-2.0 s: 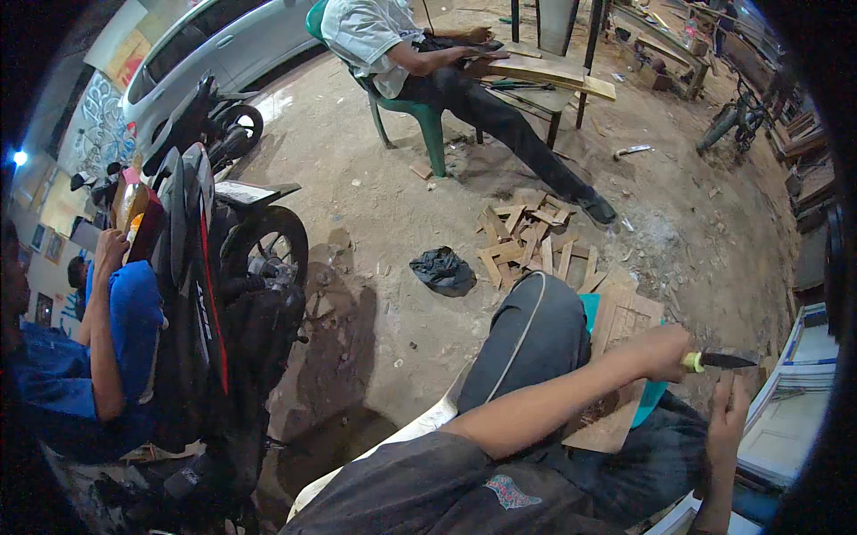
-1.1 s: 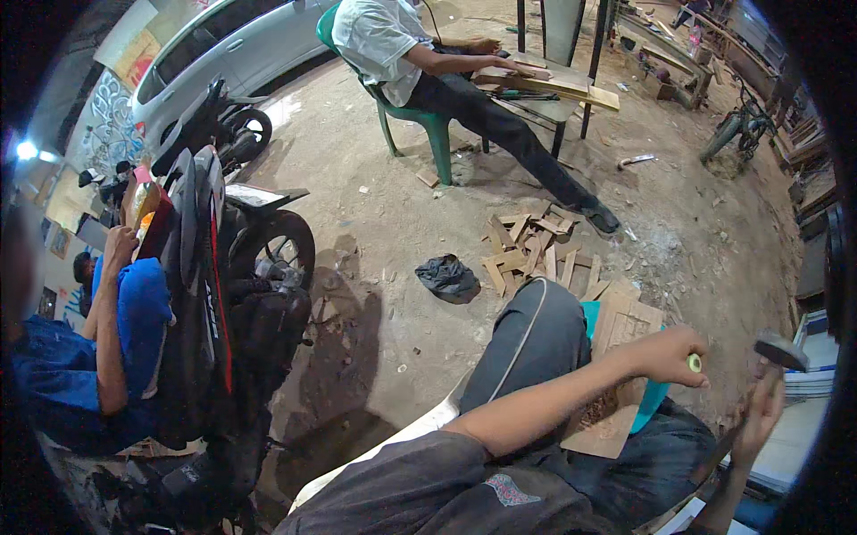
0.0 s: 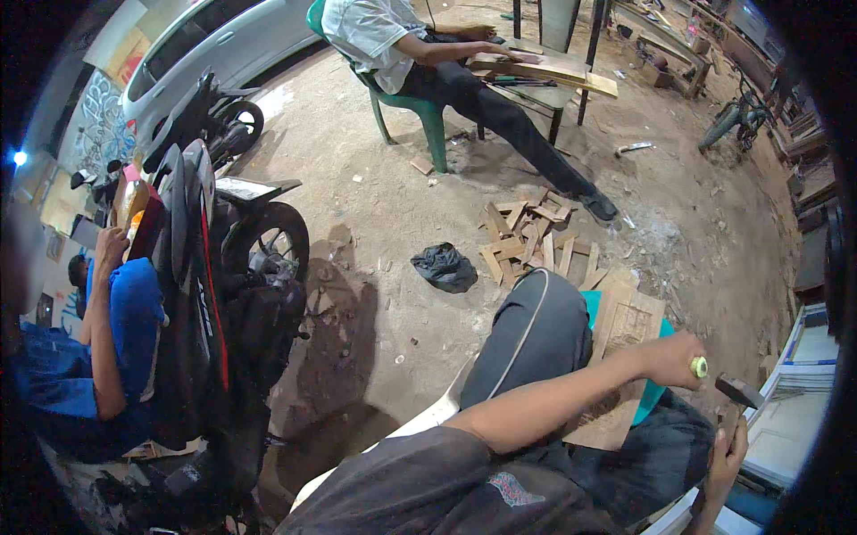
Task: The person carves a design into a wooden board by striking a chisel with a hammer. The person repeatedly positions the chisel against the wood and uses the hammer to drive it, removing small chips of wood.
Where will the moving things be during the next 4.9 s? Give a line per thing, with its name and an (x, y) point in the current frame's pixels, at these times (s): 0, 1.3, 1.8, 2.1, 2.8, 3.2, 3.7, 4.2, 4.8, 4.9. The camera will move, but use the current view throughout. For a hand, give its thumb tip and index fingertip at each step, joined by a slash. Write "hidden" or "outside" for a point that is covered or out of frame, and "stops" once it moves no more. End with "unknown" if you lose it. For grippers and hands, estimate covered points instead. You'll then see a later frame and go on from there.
hammer with wooden handle: (732, 412) (760, 408) (776, 407) (739, 383) (724, 358) (711, 377) (735, 353) (761, 361) (713, 340) (727, 331)
chisel with yellow-green handle: (696, 366) (694, 363) (695, 362) (694, 362) (700, 344) (702, 352) (703, 350) (706, 359) (707, 363) (707, 368)
left hand: (695, 390)/(690, 376) (687, 383)/(683, 373) (689, 383)/(687, 371) (688, 382)/(685, 371) (715, 356)/(699, 351) (712, 364)/(704, 360) (705, 365)/(697, 359) (701, 374)/(695, 366) (709, 377)/(706, 368) (703, 381)/(700, 373)
right hand: (724, 434)/(737, 415) (740, 420)/(742, 406) (747, 422)/(747, 408) (734, 404)/(727, 403) (727, 334)/(720, 329) (716, 343)/(706, 332) (744, 339)/(736, 329) (771, 343)/(769, 324) (730, 337)/(712, 331) (742, 336)/(727, 329)

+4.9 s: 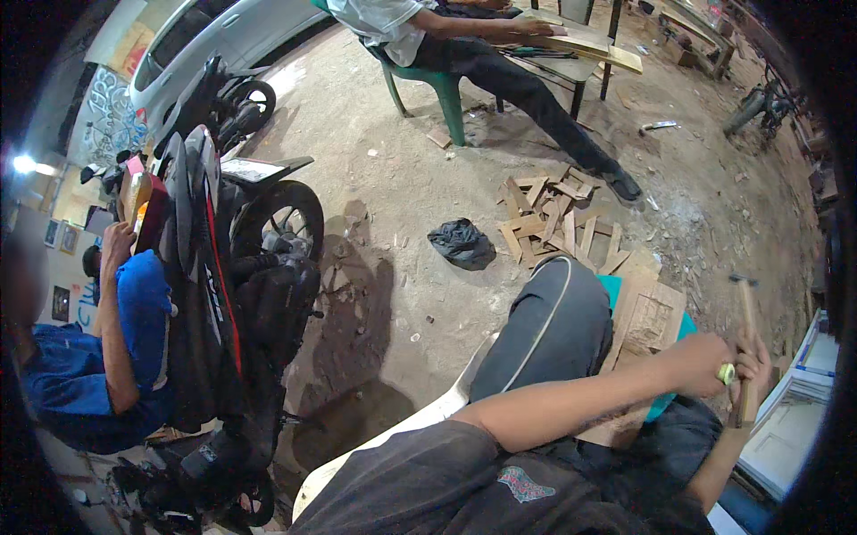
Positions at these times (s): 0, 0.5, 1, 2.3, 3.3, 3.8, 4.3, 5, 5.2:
hammer with wooden handle: (747, 332) (737, 356) (776, 335) (749, 356) (770, 370) (772, 383) (745, 368) (789, 405) (758, 373)
chisel with yellow-green handle: (724, 373) (725, 377) (723, 376) (718, 351) (715, 334) stops
left hand: (719, 387)/(717, 377) (718, 387)/(717, 376) (712, 390)/(711, 379) (722, 367)/(716, 357) (714, 354)/(712, 342) stops
right hand: (761, 339)/(747, 328) (746, 342)/(739, 333) (768, 334)/(760, 317) (761, 344)/(751, 334) (760, 387)/(774, 365) (763, 391)/(768, 375) (757, 388)/(765, 371) (778, 400)/(787, 381) (762, 387)/(774, 369)

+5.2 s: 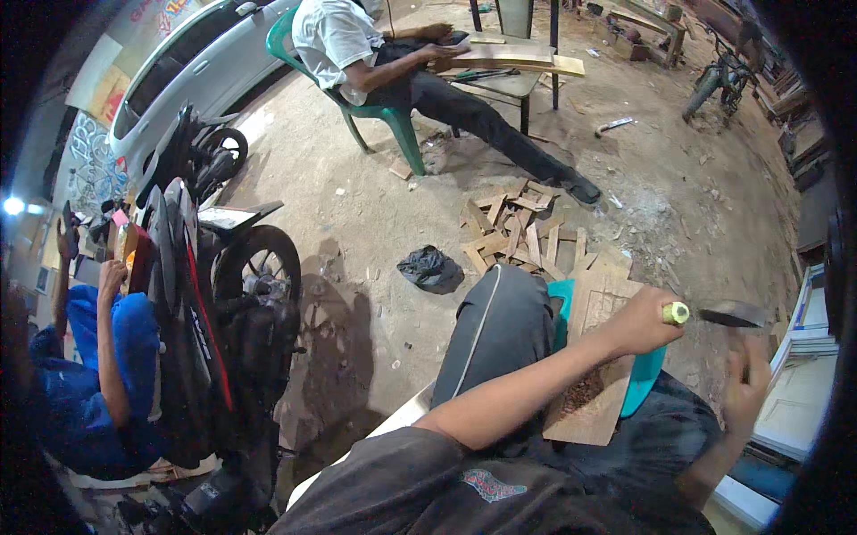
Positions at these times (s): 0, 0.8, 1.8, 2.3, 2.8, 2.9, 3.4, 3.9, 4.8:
hammer with wooden handle: (737, 341) (736, 329) (760, 365) (762, 370) (715, 342) (724, 347) (752, 352) (757, 356) (736, 335)
right hand: (743, 354)/(754, 333) (738, 343)/(748, 317) (751, 361)/(751, 351) (752, 370)/(752, 356) (725, 359)/(731, 353) (719, 356)/(725, 349) (743, 355)/(750, 343) (747, 361)/(754, 344) (725, 344)/(737, 331)

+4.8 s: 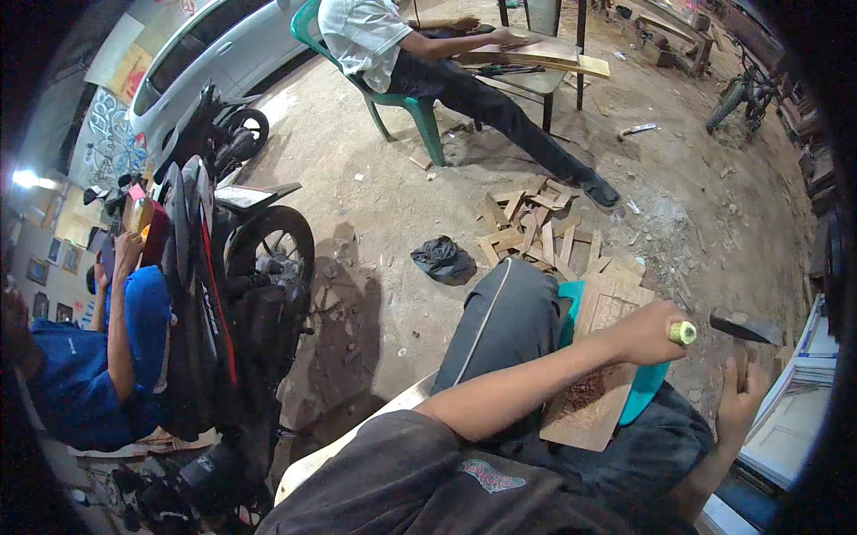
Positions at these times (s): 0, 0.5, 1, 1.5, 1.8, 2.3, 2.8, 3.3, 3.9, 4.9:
hammer with wooden handle: (741, 356) (709, 366) (761, 389) (753, 397) (762, 400) (775, 399) (742, 390) (710, 367) (755, 390) (703, 359)
chisel with yellow-green handle: (680, 332) (681, 360) (678, 344) (677, 351) (678, 354) (680, 348) (677, 338) (669, 330) (674, 335) (676, 353)
left hand: (679, 355)/(676, 342) (681, 377)/(687, 364) (673, 362)/(667, 353) (673, 369)/(665, 359) (674, 371)/(667, 363) (675, 366)/(671, 356) (672, 359)/(666, 349) (670, 354)/(665, 346) (671, 356)/(665, 348) (683, 374)/(697, 358)
right hand: (729, 364)/(742, 352) (689, 374)/(713, 348) (758, 385)/(754, 386) (751, 395)/(748, 388) (753, 402)/(756, 390) (758, 407)/(751, 395) (730, 387)/(738, 376) (712, 386)/(720, 371) (740, 394)/(746, 386) (686, 364)/(701, 348)

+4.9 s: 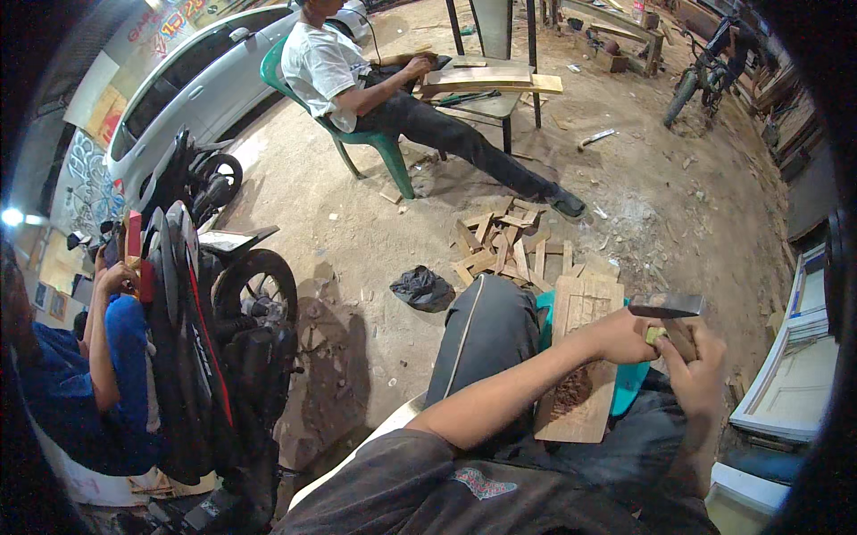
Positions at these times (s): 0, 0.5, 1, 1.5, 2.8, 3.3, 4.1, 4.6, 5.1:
hammer with wooden handle: (679, 334) (692, 322) (718, 317) (675, 322) (673, 286) (669, 291) (660, 313) (731, 382) (742, 388)
chisel with yellow-green handle: (653, 336) (657, 339) (657, 332) (652, 325) (638, 310) (640, 318) (638, 328) (623, 290) (625, 299)
left hand: (663, 354)/(675, 336) (655, 357)/(660, 342) (653, 354)/(647, 343) (656, 346)/(664, 328) unknown
right hand: (662, 342)/(674, 325) (687, 334)/(692, 309) (710, 325)/(709, 306) (658, 331)/(672, 330) (660, 307)/(667, 295) (656, 315)/(663, 306) (641, 332)/(656, 320) (719, 374)/(723, 359) (716, 404)/(713, 388)

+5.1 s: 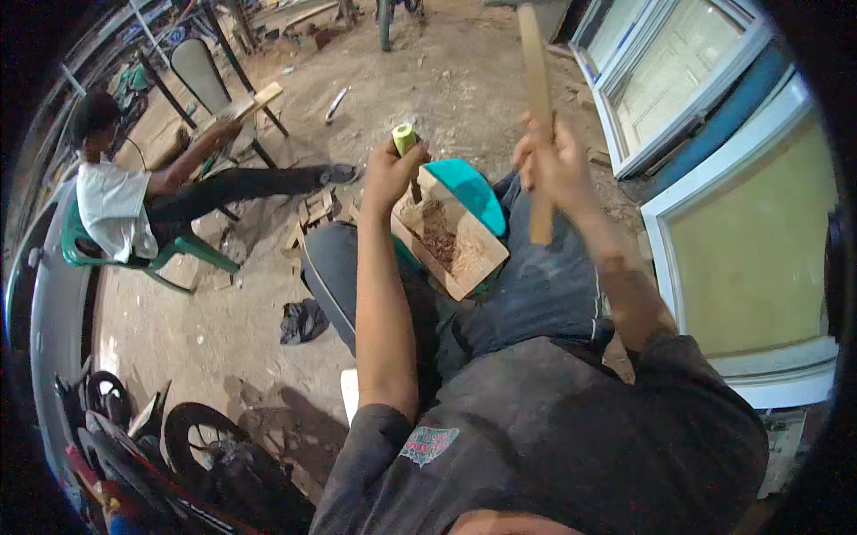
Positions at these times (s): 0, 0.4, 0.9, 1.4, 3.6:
hammer with wooden handle: (538, 100) (502, 163) (533, 151) (522, 162) (501, 96)
left hand: (426, 142)/(422, 142) (423, 151)/(419, 152) (415, 151)/(412, 156) (433, 155)/(430, 165) (442, 157)/(434, 167)
right hand: (532, 125)/(522, 125) (517, 189)/(509, 189) (538, 179)/(529, 174) (527, 192)/(521, 187) (507, 110)/(510, 100)

